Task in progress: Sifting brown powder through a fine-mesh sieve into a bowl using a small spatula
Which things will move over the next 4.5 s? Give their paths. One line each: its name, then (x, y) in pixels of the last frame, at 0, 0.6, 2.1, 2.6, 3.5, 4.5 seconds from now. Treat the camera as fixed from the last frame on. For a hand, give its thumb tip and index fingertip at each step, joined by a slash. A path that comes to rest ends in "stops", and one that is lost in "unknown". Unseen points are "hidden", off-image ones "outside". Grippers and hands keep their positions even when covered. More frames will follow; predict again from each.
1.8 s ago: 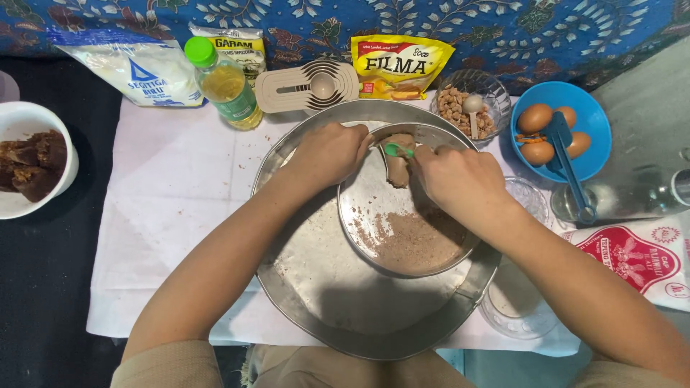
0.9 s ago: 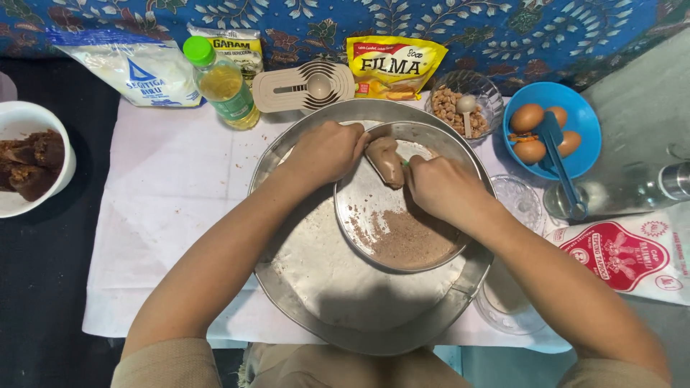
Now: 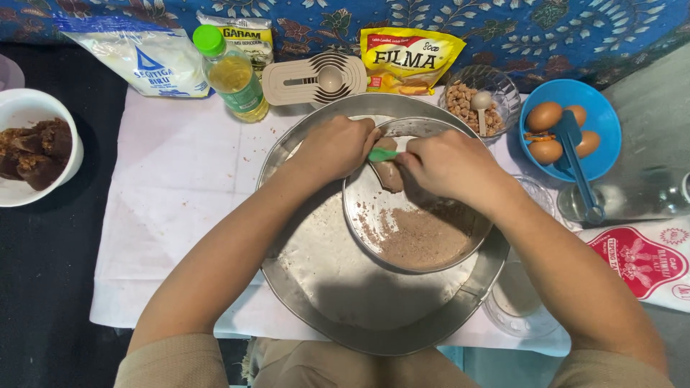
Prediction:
small green plastic spatula: (390, 155) (431, 153) (411, 144) (399, 156) (382, 183) (402, 186)
lump of brown dough: (387, 166) (407, 157) (393, 163) (389, 159) (379, 159) (381, 163)
right hand: (408, 154)/(411, 163) (442, 165)/(448, 171) (424, 149)/(439, 161) (411, 159)/(422, 164) (391, 172)/(401, 180) (416, 184)/(421, 187)

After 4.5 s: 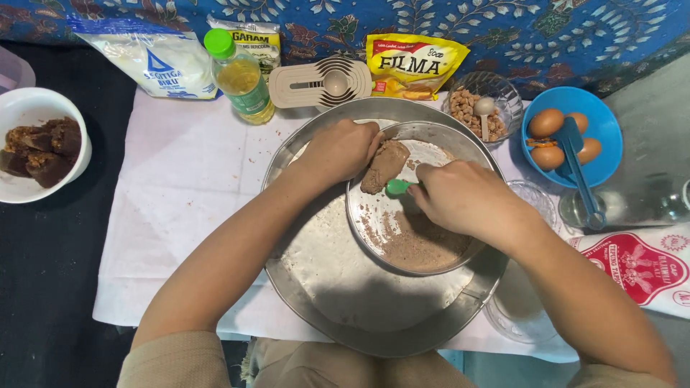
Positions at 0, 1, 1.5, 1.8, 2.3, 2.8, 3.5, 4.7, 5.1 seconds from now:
small green plastic spatula: (405, 188) (411, 174) (415, 166) (394, 174) (438, 145) (474, 195) (459, 188) (442, 189) (428, 173)
right hand: (420, 186)/(424, 189) (428, 186)/(437, 189) (431, 176)/(432, 181) (414, 193)/(413, 188) (457, 167)/(454, 161) (465, 228)/(472, 220) (482, 206)/(487, 215) (472, 207)/(465, 205) (446, 189)/(439, 184)

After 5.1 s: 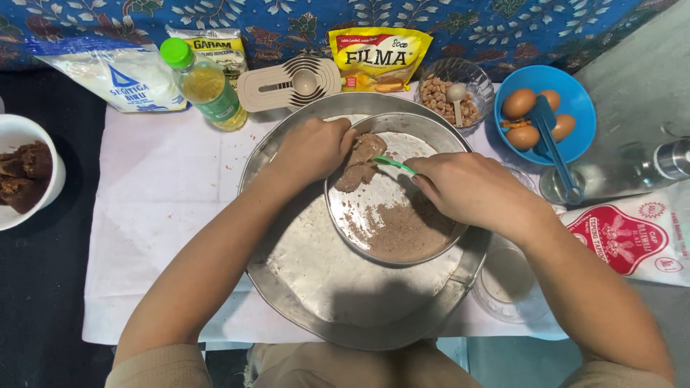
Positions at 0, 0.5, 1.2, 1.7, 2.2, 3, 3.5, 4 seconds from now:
small green plastic spatula: (401, 166) (432, 182) (416, 168) (413, 175) (406, 176) (430, 169) (494, 141) (460, 149)
left hand: (350, 131)/(342, 140) (407, 171)/(408, 139) (376, 151)/(371, 146) (383, 186)/(396, 169) (381, 185)/(368, 179) (376, 169)/(369, 166) (348, 206)/(329, 155) (337, 196)/(327, 153)
right hand: (419, 180)/(413, 176) (431, 189)/(418, 181) (434, 185)/(426, 175) (436, 181)/(422, 181) (425, 187)/(421, 184) (457, 177)/(438, 170) (476, 165)/(477, 143) (467, 167)/(477, 152)

